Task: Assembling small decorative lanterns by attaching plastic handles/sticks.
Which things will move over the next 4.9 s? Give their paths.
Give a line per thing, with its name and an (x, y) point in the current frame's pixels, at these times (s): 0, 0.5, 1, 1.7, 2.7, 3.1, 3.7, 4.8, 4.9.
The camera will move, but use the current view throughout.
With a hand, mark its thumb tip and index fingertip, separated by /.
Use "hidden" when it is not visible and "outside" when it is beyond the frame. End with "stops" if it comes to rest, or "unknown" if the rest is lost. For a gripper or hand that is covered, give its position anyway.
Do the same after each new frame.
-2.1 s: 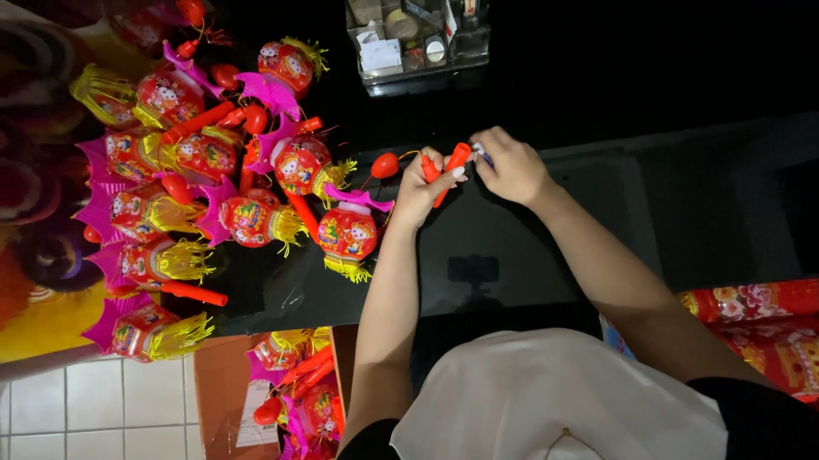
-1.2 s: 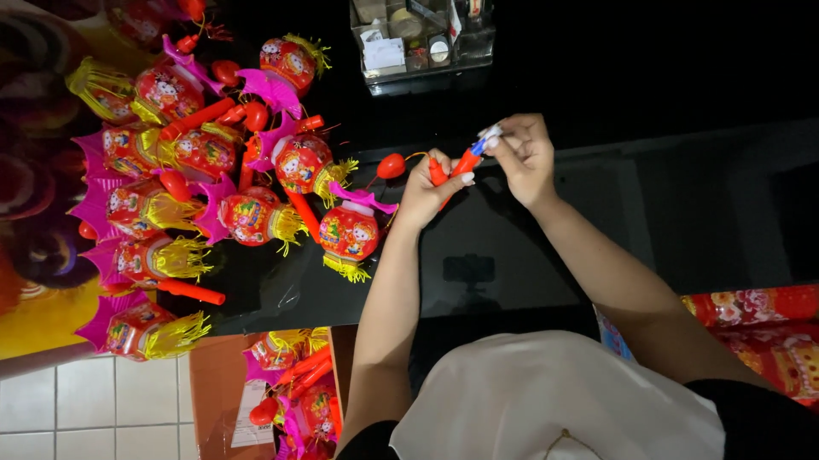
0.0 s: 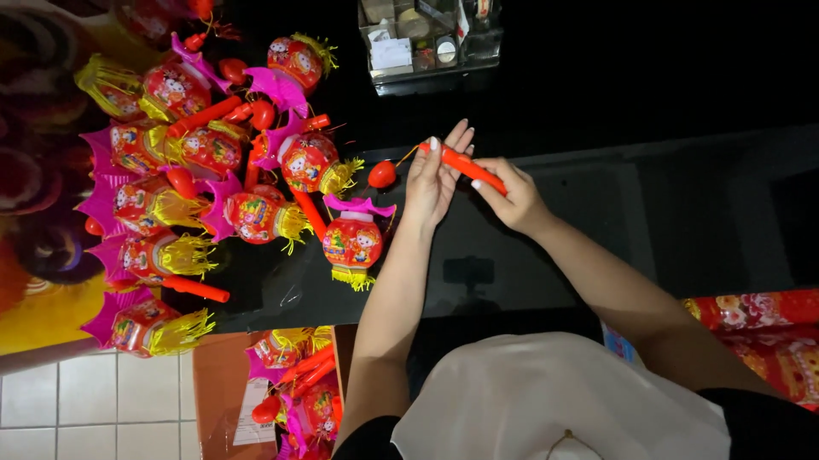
red plastic lantern handle: (471, 169) (475, 165) (482, 166) (482, 163) (482, 162) (478, 166) (482, 167) (488, 187) (490, 186)
left hand: (437, 141)/(444, 143) (446, 146)/(447, 133) (456, 148)/(453, 136) (461, 150)/(457, 133) (457, 149)/(452, 132) (458, 152)/(452, 136) (465, 158)/(459, 143) (466, 160)/(474, 140) (468, 161)/(475, 141)

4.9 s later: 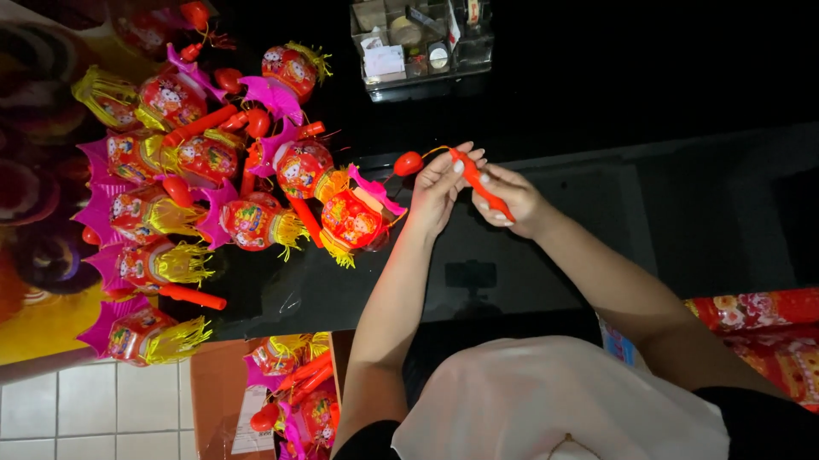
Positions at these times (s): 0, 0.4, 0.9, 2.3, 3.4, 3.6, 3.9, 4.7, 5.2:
red lantern with pink roof and yellow tassel: (353, 218) (353, 218) (353, 218) (353, 218) (437, 224) (454, 224) (448, 214) (447, 219) (431, 227)
red plastic lantern handle: (485, 189) (485, 189) (486, 190) (501, 174) (508, 177) (507, 176) (504, 175) (505, 175) (538, 190)
left hand: (462, 165)/(469, 144) (465, 164)/(472, 146) (466, 165)/(473, 147) (503, 241)/(485, 180) (411, 210)/(441, 210) (434, 235)/(441, 208) (463, 251)/(420, 204) (455, 233)/(431, 198) (454, 252)/(415, 205)
right hand: (482, 178)/(467, 178) (483, 172)/(473, 178) (481, 172)/(475, 183) (494, 166)/(489, 163) (513, 154)/(507, 161) (513, 157)/(505, 162) (500, 183)/(500, 168) (519, 223)/(510, 201) (533, 211)/(543, 195)

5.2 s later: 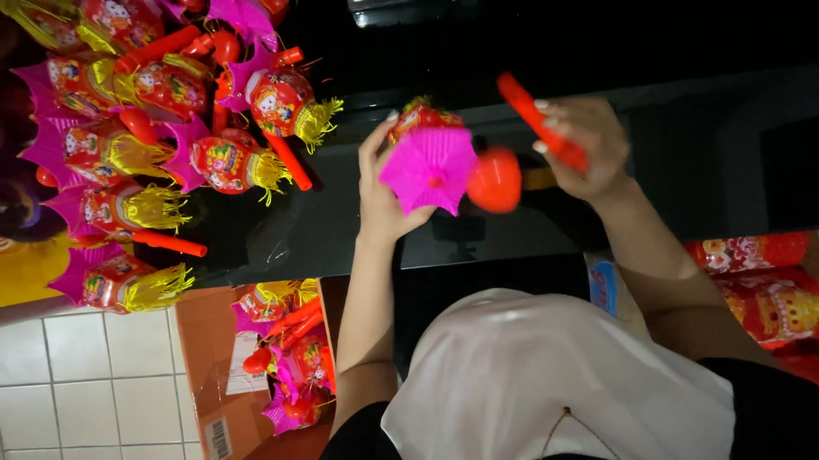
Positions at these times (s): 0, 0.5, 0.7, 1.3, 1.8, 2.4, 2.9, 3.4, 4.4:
red lantern with pink roof and yellow tassel: (427, 151) (412, 139) (419, 136) (383, 121) (342, 113) stops
red plastic lantern handle: (543, 123) (508, 140) (501, 137) (507, 115) (505, 127) (479, 100) (485, 96) stops
left hand: (448, 193)/(406, 139) (376, 144)/(424, 135) (377, 135)/(426, 132) (423, 145)/(391, 129) (485, 105)/(489, 76) (444, 84)/(445, 69) stops
right hand: (535, 146)/(548, 128) (515, 110)/(488, 116) (512, 108)/(485, 112) (505, 96)/(487, 98) (496, 117)/(483, 110) (499, 107)/(495, 91) (512, 103)/(505, 107) (507, 105)/(510, 96) (496, 114)/(503, 91)

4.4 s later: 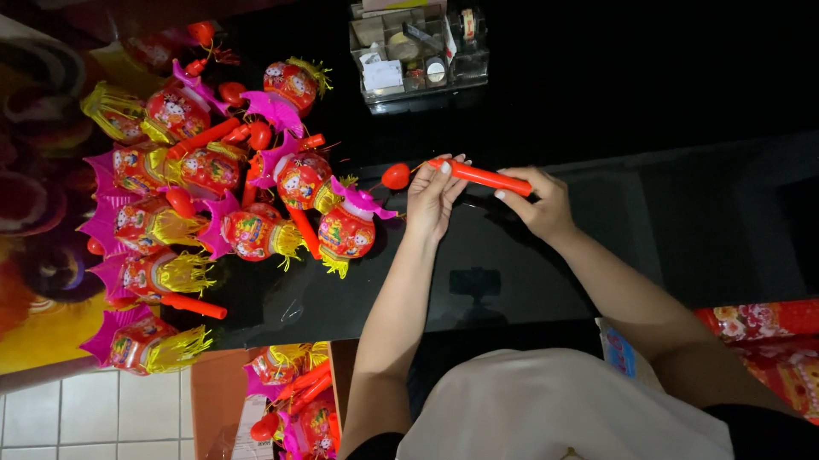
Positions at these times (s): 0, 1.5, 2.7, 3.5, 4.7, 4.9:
red plastic lantern handle: (486, 178) (461, 210) (455, 177) (454, 149) (471, 182) (467, 181)
blue and white battery: hidden hidden (441, 202) (456, 162) (450, 149) (450, 149)
blue and white battery: hidden (437, 184) (438, 186) hidden (455, 119) (455, 119)
left hand: (449, 164)/(450, 154) (422, 159)/(447, 157) (422, 150)/(446, 150) (410, 158)/(415, 157) (438, 161)/(440, 155) (436, 161)/(437, 154)
right hand: (496, 192)/(501, 172) (471, 221)/(467, 221) (437, 196)/(443, 166) (450, 161)/(451, 129) (476, 188)/(476, 192) (477, 191)/(476, 195)

